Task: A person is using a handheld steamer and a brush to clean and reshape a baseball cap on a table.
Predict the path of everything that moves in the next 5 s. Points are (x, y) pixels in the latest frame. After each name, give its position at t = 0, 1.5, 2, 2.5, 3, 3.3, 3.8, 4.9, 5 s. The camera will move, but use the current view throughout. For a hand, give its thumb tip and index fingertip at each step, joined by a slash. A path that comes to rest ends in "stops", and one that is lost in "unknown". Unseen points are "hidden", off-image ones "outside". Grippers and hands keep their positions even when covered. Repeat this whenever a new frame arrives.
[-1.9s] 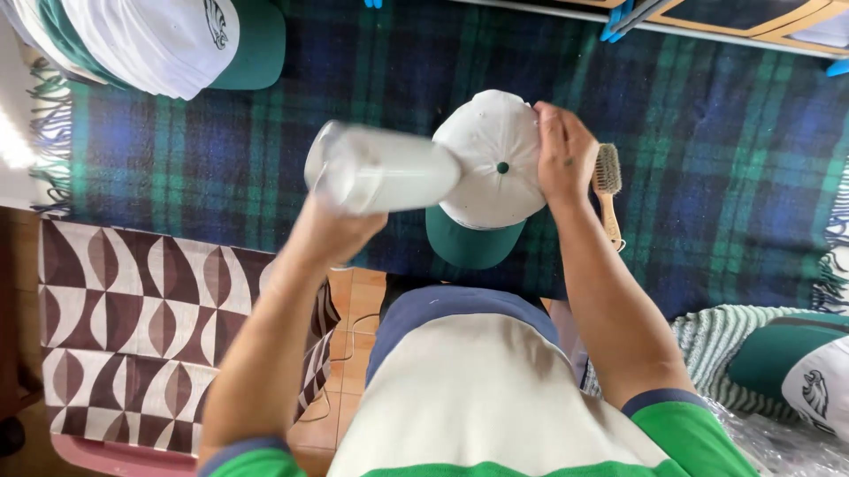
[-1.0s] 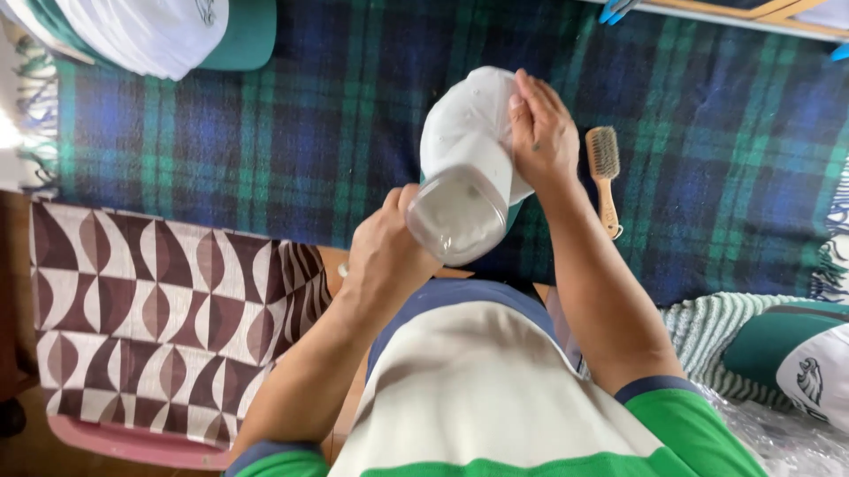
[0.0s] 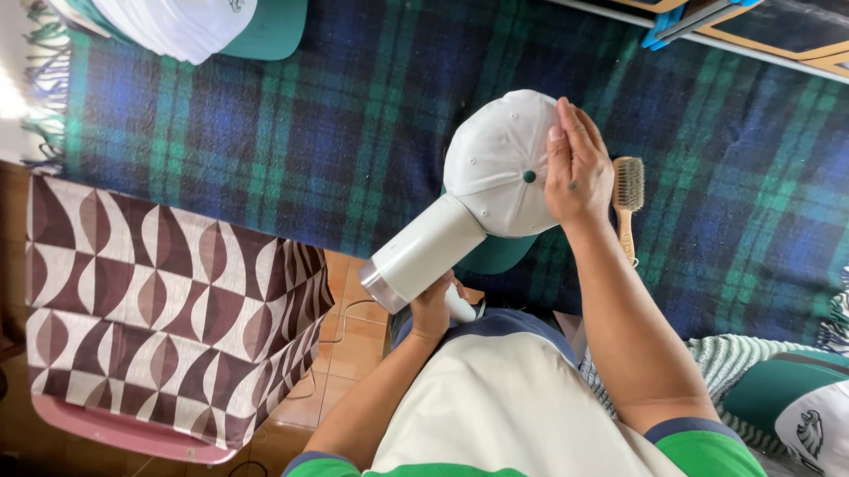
white handheld steamer: (424, 252) (636, 232) (572, 254) (598, 231) (625, 229) (594, 274) (550, 293) (531, 291) (554, 280)
left hand: (451, 269)/(453, 279) (569, 293)/(578, 246) (552, 99)/(555, 107) (554, 95)/(542, 107) (545, 87)/(537, 118) (518, 77)/(508, 109) (435, 226)/(445, 227) stops
right hand: (556, 131)/(560, 101) (575, 276)/(578, 286) (566, 308)/(576, 312) (585, 280)/(594, 273) (615, 258)/(587, 268) (580, 300)/(568, 309) (536, 325)/(551, 294) (557, 322)/(563, 295) (570, 321)/(582, 292)

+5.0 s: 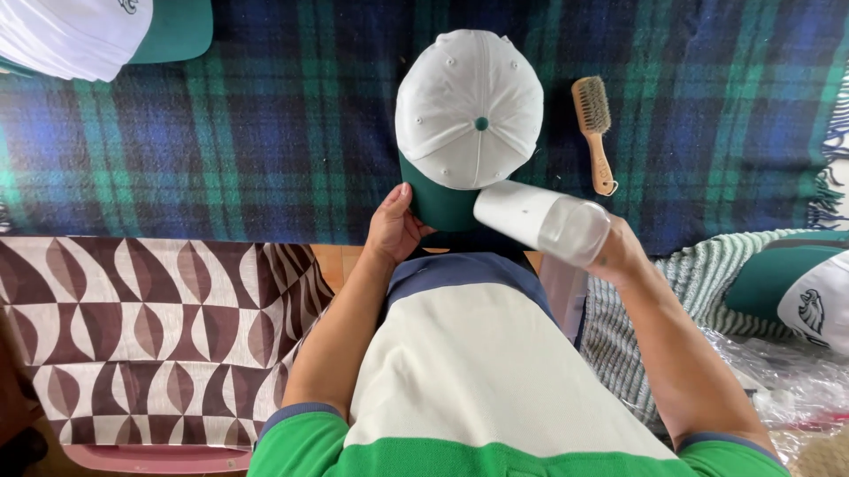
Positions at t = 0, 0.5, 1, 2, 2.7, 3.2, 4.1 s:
white handheld steamer: (539, 221) (444, 236) (558, 223) (307, 91) (312, 106) stops
wooden bristle brush: (593, 125) (593, 125) (593, 125) (596, 109) (553, 114) (572, 39) (560, 67)
white cap with green brim: (467, 125) (470, 124) (468, 128) (466, 127) (463, 139) stops
left hand: (407, 187)/(415, 189) (405, 191)/(413, 196) (408, 192)/(413, 198) (328, 151)/(306, 140) (428, 80)/(437, 49) (452, 39)/(462, 41) (438, 113)/(427, 68)
right hand: (563, 258)/(569, 227) (476, 272)/(486, 243) (558, 265)/(574, 253) (583, 157)/(603, 139) (551, 173)/(569, 141) (566, 94)/(565, 74) (570, 101)/(572, 76)

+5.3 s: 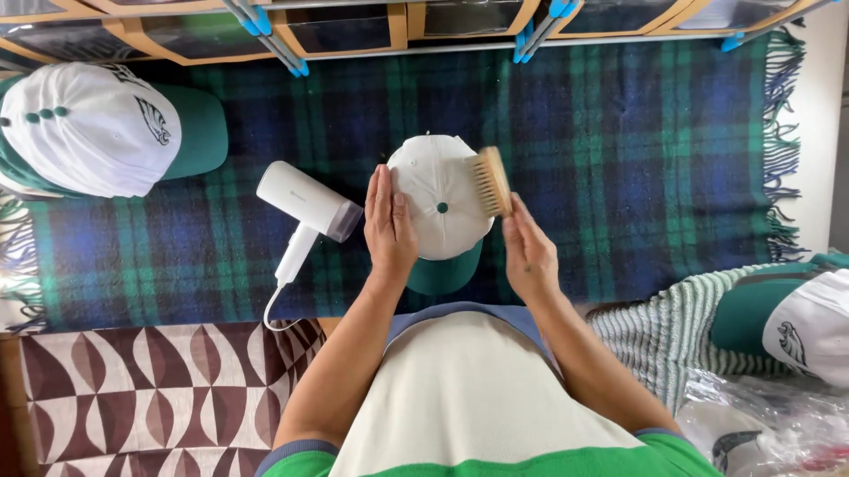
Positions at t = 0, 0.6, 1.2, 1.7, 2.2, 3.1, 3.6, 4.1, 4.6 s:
wooden bristle brush: (494, 183) (515, 207) (507, 210) (508, 171) (487, 151) (490, 218) (491, 233) (468, 263) (510, 203)
left hand: (398, 198)/(385, 168) (428, 130)/(426, 136) (428, 129)/(423, 138) (427, 129)/(425, 140) (429, 131)/(426, 140) (429, 130)/(426, 143) (428, 131)/(426, 151) (427, 129)/(428, 149) (410, 140)/(422, 127)
right hand: (506, 225)/(508, 200) (515, 242)/(518, 220) (511, 243)/(513, 225) (524, 207)/(527, 182) (511, 168)/(507, 162) (499, 256)/(497, 239) (502, 273)/(506, 263) (500, 273)/(498, 254) (510, 238)/(502, 244)

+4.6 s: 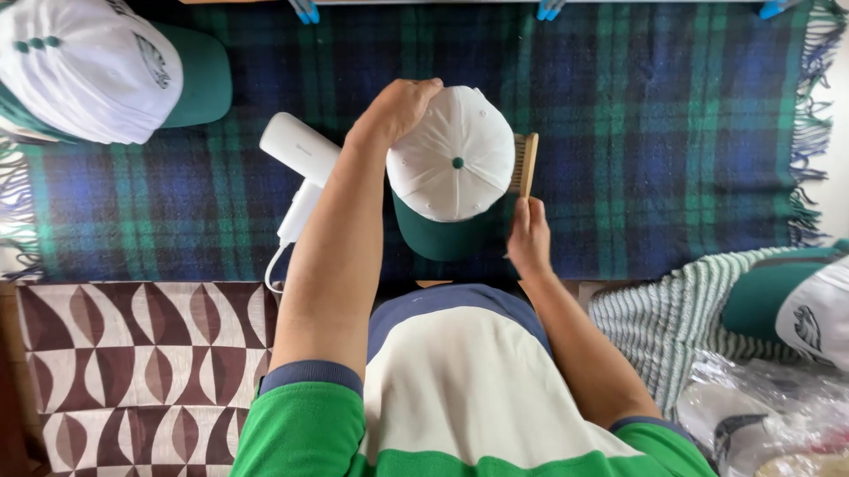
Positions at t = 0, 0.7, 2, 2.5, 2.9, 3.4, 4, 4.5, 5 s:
wooden bristle brush: (525, 167) (437, 118) (475, 134) (411, 106) (399, 96) (414, 91) (409, 78) (462, 133) (430, 130)
left hand: (424, 92)/(437, 80) (421, 170)/(421, 164) (439, 130)/(410, 145) (395, 136)/(382, 150) (384, 120)/(369, 144) (397, 86)/(383, 120) (392, 84)/(379, 99) (429, 158)/(417, 172) (397, 162)/(400, 179)
right hand: (524, 203)/(514, 211) (456, 197)/(456, 184) (500, 151)/(495, 141) (507, 111)/(495, 102) (506, 106)/(493, 99) (509, 107)/(495, 100) (510, 109)/(502, 105) (489, 90)/(476, 87) (467, 90)/(458, 81)

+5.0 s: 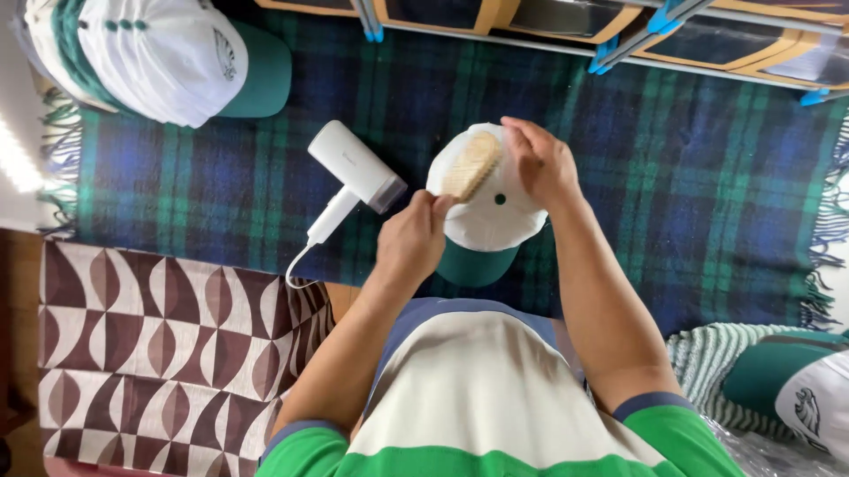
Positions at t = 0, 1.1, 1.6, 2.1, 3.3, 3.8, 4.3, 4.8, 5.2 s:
wooden bristle brush: (471, 168) (417, 193) (439, 133) (431, 120) (410, 228) (406, 237) (459, 267) (486, 269) (447, 233)
left hand: (436, 194)/(434, 208) (401, 211)/(414, 234) (425, 161)/(400, 182) (418, 137)/(398, 158) (414, 259)/(417, 270) (405, 264)/(417, 278) (427, 274)/(425, 269) (444, 269)/(433, 269) (424, 259)/(425, 263)
right hand: (512, 137)/(503, 126) (514, 130)/(507, 127) (533, 141)/(529, 142) (538, 140)/(532, 145) (528, 144)/(526, 140) stops

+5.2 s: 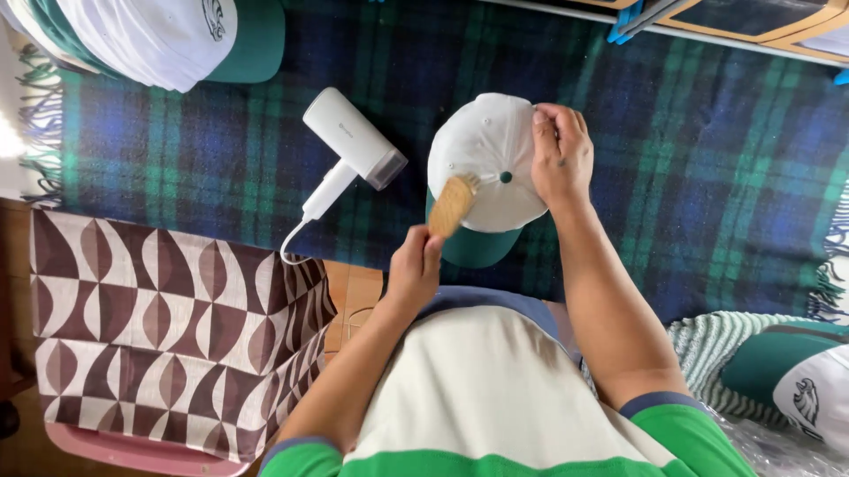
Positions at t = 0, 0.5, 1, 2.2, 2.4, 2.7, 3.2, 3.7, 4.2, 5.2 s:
wooden bristle brush: (451, 208) (414, 198) (443, 119) (477, 158) (547, 102) (582, 169) (433, 252) (533, 255) (612, 209) (603, 208)
left hand: (426, 234)/(427, 238) (409, 221)/(417, 233) (421, 150)/(403, 167) (451, 191)/(445, 177) (430, 206)/(426, 193) (425, 210)/(433, 213) (399, 202)/(432, 217) (428, 215)/(433, 217) (428, 213)/(433, 216) (443, 135)/(447, 121)
right hand: (544, 115)/(541, 111) (548, 114)/(545, 111) (554, 116)/(547, 114) (509, 189)/(505, 160) (563, 128)/(555, 126) (594, 204)/(598, 192) (457, 270)/(454, 245) (545, 274)/(553, 268) (606, 238)/(628, 228) (588, 146)/(543, 142)

